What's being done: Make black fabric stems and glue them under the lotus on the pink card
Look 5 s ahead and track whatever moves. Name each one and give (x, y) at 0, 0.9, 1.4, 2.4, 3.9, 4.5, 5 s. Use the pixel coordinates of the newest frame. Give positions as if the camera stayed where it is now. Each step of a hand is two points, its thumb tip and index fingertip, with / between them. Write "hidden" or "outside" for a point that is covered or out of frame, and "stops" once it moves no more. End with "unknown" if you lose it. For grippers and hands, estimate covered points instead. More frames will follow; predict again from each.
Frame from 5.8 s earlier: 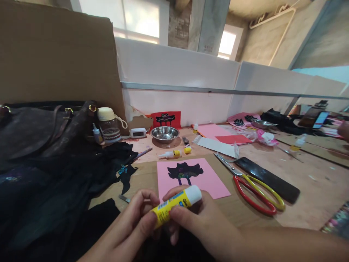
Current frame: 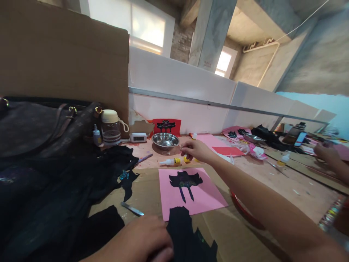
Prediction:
jagged black fabric piece: (187, 239) (186, 261) (185, 258) (183, 245) outside stops
small pink paper strip: hidden hidden (168, 213) (167, 212) (168, 212) (163, 208) (163, 206)
left hand: (175, 248)/(176, 261) (169, 224)/(172, 213) (168, 211)/(167, 211) (166, 211)/(166, 216) (167, 210)/(169, 201) (165, 203)/(163, 193) (165, 203)/(163, 194)
right hand: (179, 150)/(179, 151) (173, 226)/(164, 232) (172, 215)/(166, 202) (176, 215)/(175, 219) (164, 220)/(167, 222) (173, 218)/(168, 222) outside

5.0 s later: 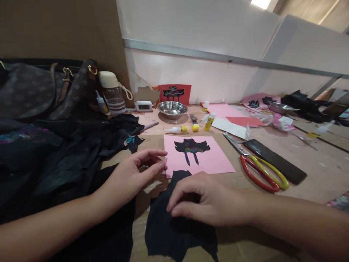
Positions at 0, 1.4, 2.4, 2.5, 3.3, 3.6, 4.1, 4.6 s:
clear glue bottle with yellow label: (178, 130) (178, 130) (178, 130) (178, 130) (184, 126) (186, 124) (183, 160) (178, 189)
jagged black fabric piece: (179, 227) (179, 227) (177, 217) (176, 212) (197, 211) stops
small pink paper strip: (166, 165) (165, 163) (159, 166) (159, 168) hidden hidden (159, 183) (161, 192)
left hand: (167, 163)/(166, 155) (166, 163)/(167, 165) (161, 157)/(159, 166) (162, 158)/(158, 168) (159, 179)/(158, 188) (159, 178)/(161, 177) (135, 225)/(162, 203) (155, 235)/(169, 215)
right hand: (171, 217)/(167, 214) (163, 160)/(167, 173) (169, 198)/(161, 182) (175, 227)/(156, 201) unknown

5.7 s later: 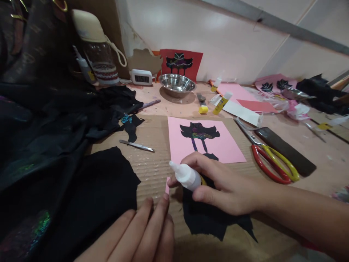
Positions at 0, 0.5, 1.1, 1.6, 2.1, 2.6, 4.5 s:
clear glue bottle with yellow label: (189, 177) (198, 171) (185, 172) (183, 164) (185, 179) (178, 179) (192, 164)
right hand: (186, 199)/(179, 178) (192, 182)/(193, 163) (189, 171)/(190, 165) (191, 176)/(193, 156) (187, 198)/(187, 171) (191, 191)/(181, 172) (208, 168)/(190, 151)

